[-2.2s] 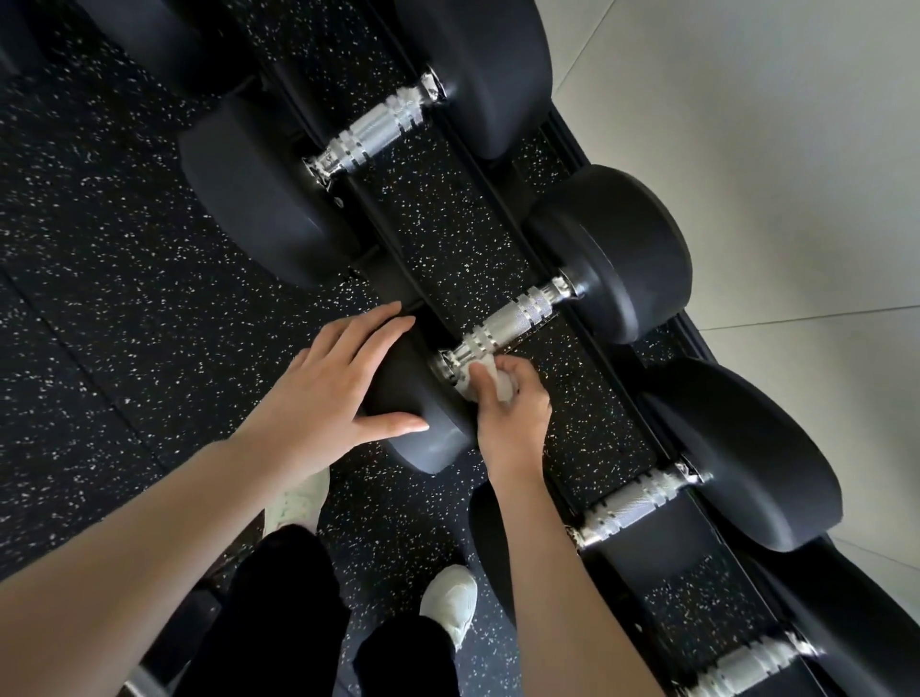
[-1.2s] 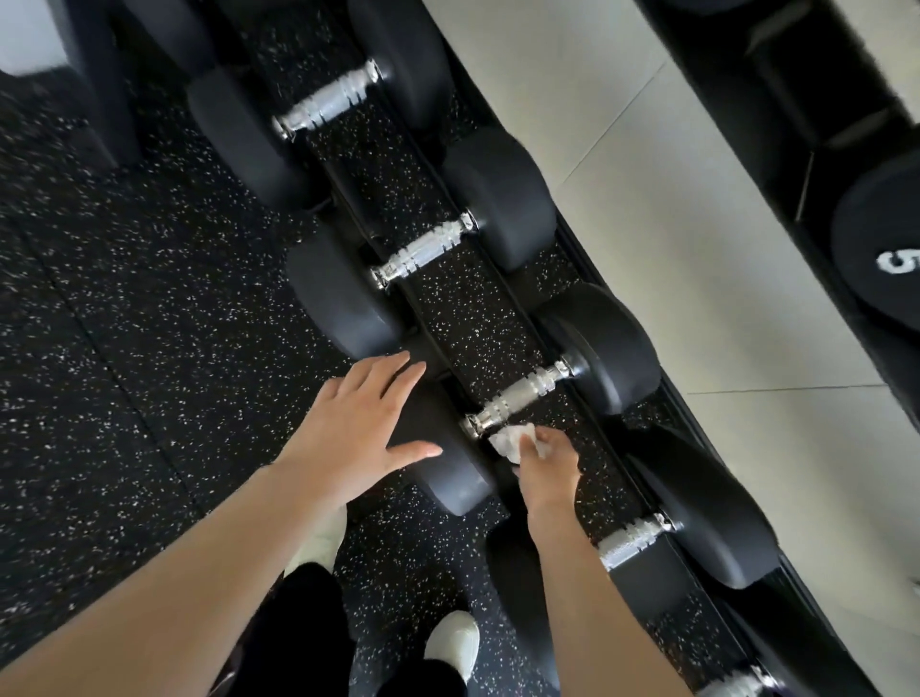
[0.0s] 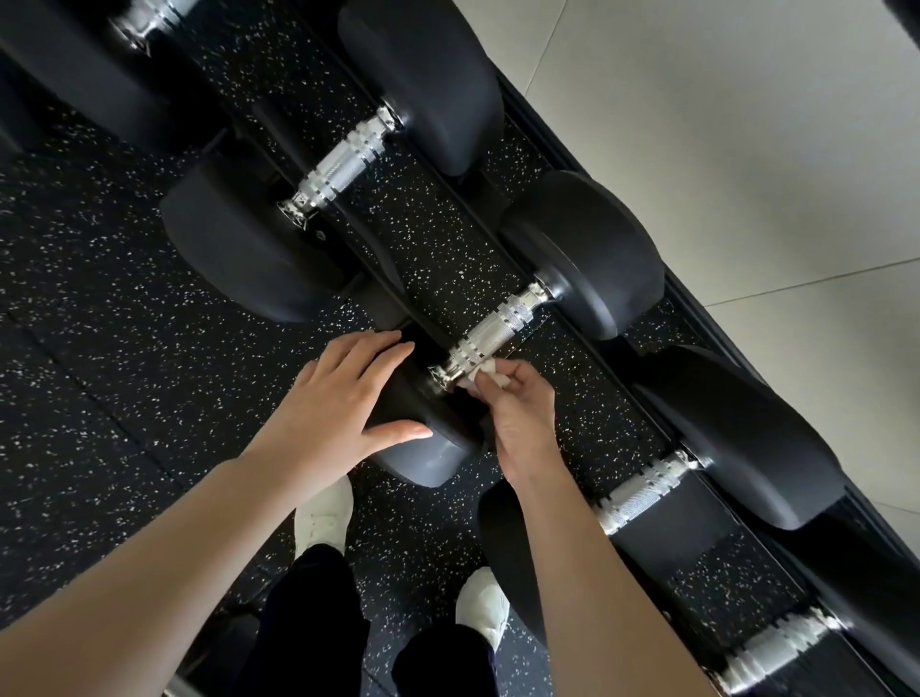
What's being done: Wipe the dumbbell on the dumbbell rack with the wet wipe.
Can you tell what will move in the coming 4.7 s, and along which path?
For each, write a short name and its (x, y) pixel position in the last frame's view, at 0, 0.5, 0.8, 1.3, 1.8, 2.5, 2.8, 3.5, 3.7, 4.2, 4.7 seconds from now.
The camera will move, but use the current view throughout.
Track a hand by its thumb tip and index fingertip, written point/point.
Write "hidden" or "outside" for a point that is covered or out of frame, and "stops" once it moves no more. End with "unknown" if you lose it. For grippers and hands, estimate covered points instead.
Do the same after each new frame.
crumpled white wet wipe: (487, 375) (513, 362) (536, 345) (444, 248) (389, 166) (367, 136) (304, 207) (333, 199) (375, 154) (390, 165) (342, 213)
left hand: (429, 424)/(408, 348) (434, 427)/(412, 339) (431, 426)/(411, 337) (336, 366)/(319, 300) (246, 260)/(217, 198) (257, 243)/(247, 183) (259, 256)/(244, 179) (255, 246)/(246, 179) stops
right hand: (471, 379)/(478, 367) (512, 375)/(529, 365) (533, 359)/(550, 350) (449, 262)/(462, 245) (392, 174)/(402, 157) (359, 131)/(373, 134) (282, 204)/(302, 204) (321, 188)/(338, 191) (369, 132)/(382, 136) (381, 157)/(396, 145) (333, 210)/(341, 195)

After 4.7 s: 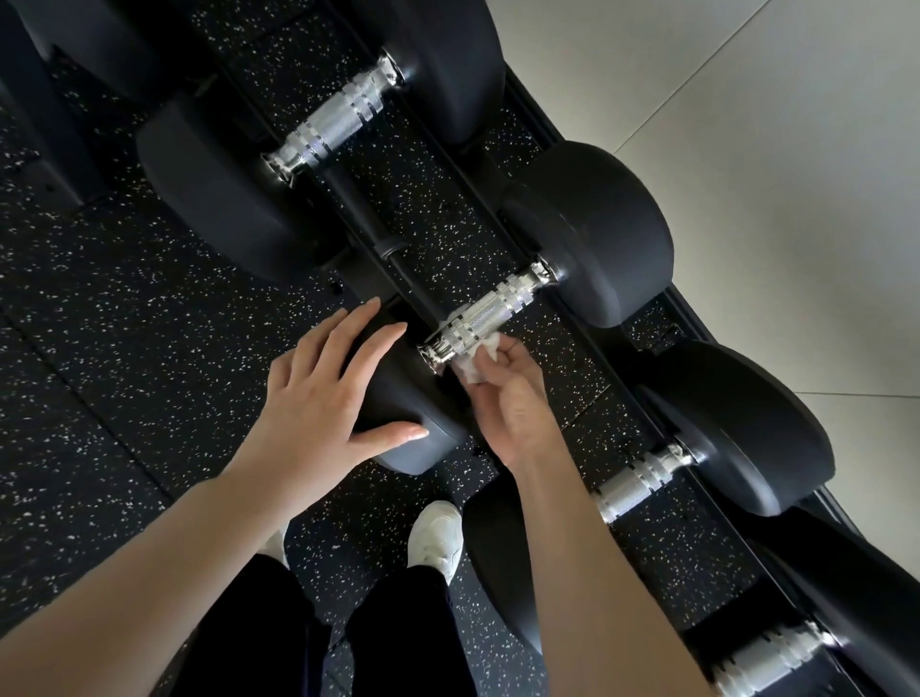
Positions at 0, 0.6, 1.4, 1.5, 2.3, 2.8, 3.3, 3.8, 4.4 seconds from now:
crumpled white wet wipe: (477, 355) (474, 365) (456, 307) (483, 287) (502, 295) (474, 269) (362, 130) (369, 63) (379, 74)
left hand: (424, 424)/(399, 327) (422, 423)/(399, 329) (418, 421)/(400, 328) (418, 421)/(400, 328) (420, 422)/(400, 329) (345, 334)/(327, 262) (238, 217)/(219, 137) (240, 189)/(231, 129) (240, 185)/(231, 129)
right hand: (468, 352)/(477, 336) (455, 360)/(463, 342) (440, 295)/(454, 303) (469, 277)/(480, 281) (491, 281)/(493, 279) (465, 256)/(468, 251) (357, 114)/(367, 113) (364, 51)/(381, 46) (371, 63)/(388, 60)

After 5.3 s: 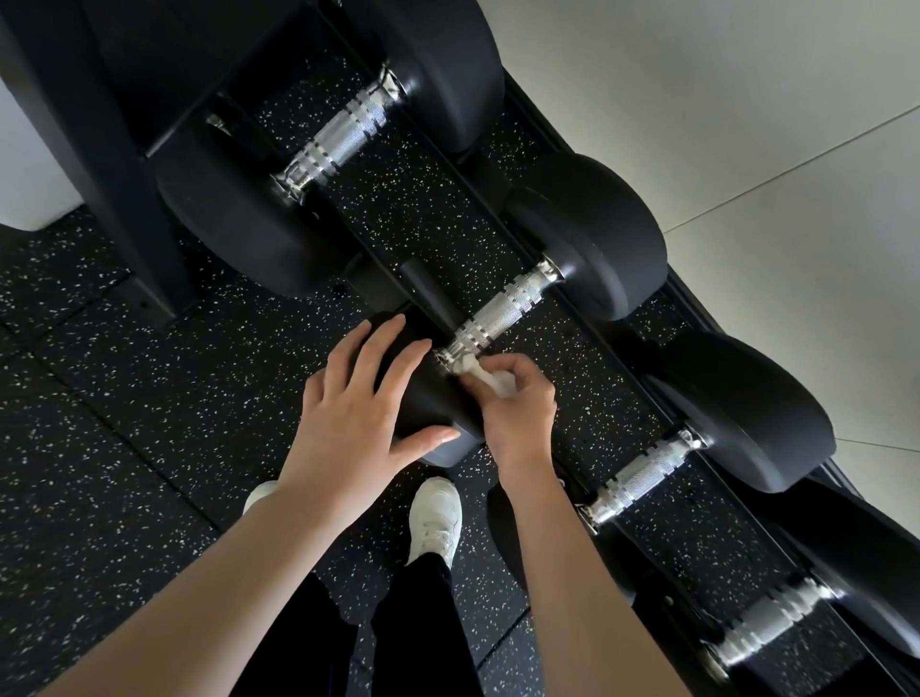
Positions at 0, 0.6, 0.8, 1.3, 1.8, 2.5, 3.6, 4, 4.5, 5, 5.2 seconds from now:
crumpled white wet wipe: (490, 377) (485, 356) (528, 321) (548, 301) (526, 284) (465, 355) (446, 326) (442, 327) (514, 255) (516, 285) (497, 294)
left hand: (451, 424)/(419, 345) (451, 423)/(421, 346) (453, 423)/(420, 346) (453, 424)/(420, 346) (454, 424)/(421, 345) (449, 425)/(420, 346) (447, 422)/(406, 333) (448, 424)/(408, 336) (449, 422)/(410, 338) (447, 420)/(410, 340) (403, 385)/(373, 309)
right hand: (461, 371)/(477, 365) (469, 368)/(484, 352) (510, 332)/(526, 322) (550, 292)/(555, 294) (530, 298)/(531, 292) (461, 376)/(473, 360) (430, 319)/(448, 317) (430, 323)/(443, 333) (514, 249)/(526, 263) (510, 282)/(517, 285) (486, 288)/(496, 288)

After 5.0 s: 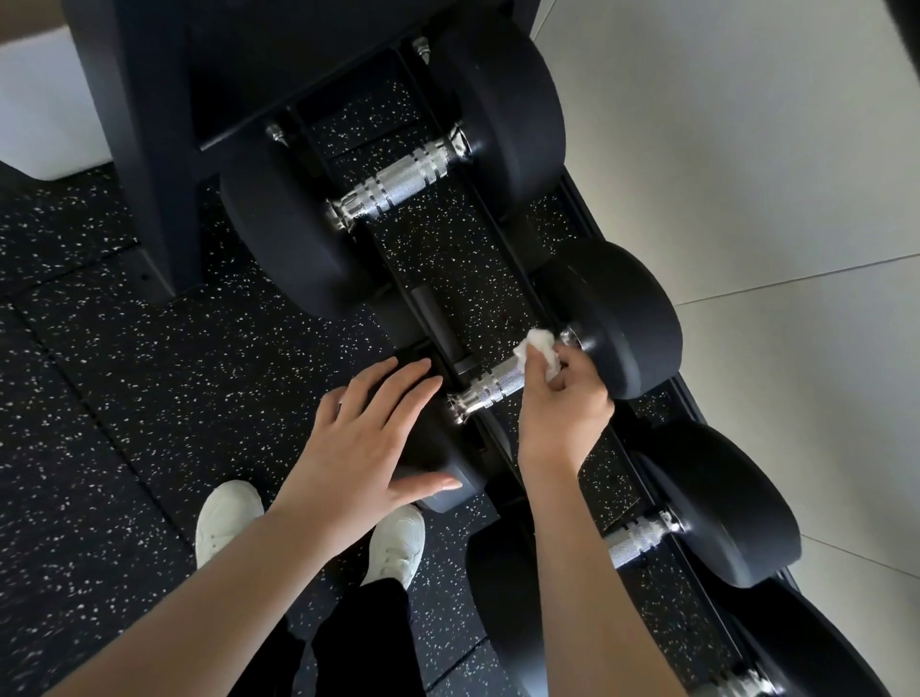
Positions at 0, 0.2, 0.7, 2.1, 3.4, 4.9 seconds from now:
crumpled white wet wipe: (539, 351) (524, 359) (457, 208) (348, 197) (454, 174) (368, 235)
left hand: (458, 472)/(431, 384) (427, 434)/(405, 351) (317, 284)/(298, 196) (317, 262)/(312, 174) stops
right hand: (534, 347)/(539, 350) (516, 352)/(524, 353) (451, 196)/(468, 204) (344, 204)/(345, 196) (461, 162)/(453, 163) (357, 240)/(340, 236)

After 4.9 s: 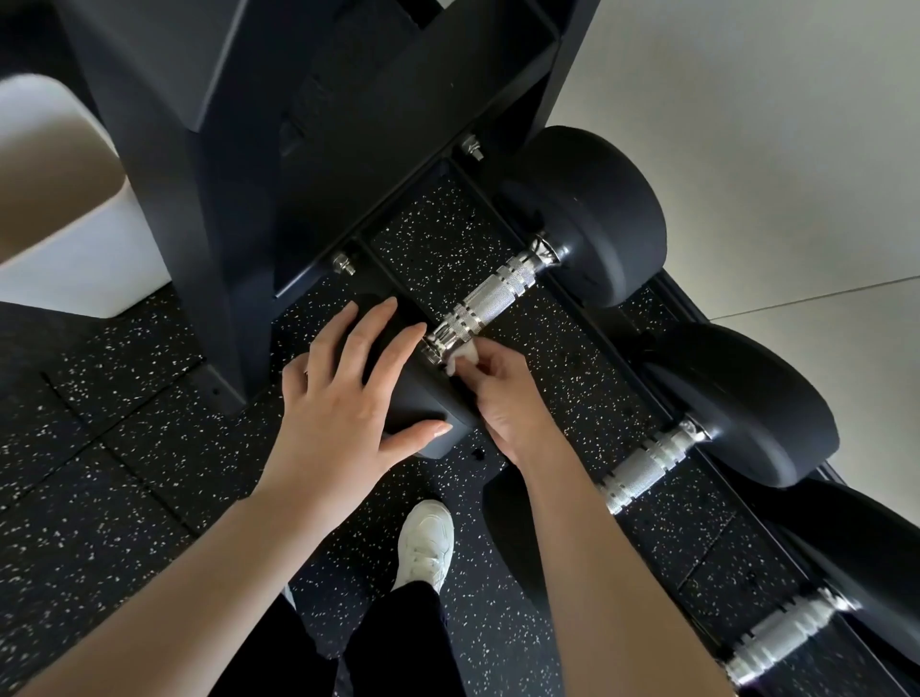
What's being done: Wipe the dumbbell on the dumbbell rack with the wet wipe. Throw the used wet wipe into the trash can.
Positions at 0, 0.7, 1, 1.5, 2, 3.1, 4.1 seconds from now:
crumpled white wet wipe: (461, 356) (439, 315) (446, 304) (457, 287) (513, 243) (538, 332) hidden
left hand: (441, 420)/(413, 329) (435, 424)/(407, 321) (434, 423)/(391, 306) (432, 422)/(394, 308) (436, 421)/(395, 309) (393, 425)/(367, 353) unknown
right hand: (450, 363)/(434, 364) (428, 324)/(436, 307) (414, 303)/(423, 313) (450, 280)/(466, 284) (508, 232)/(520, 239) (531, 335)/(530, 321) unknown

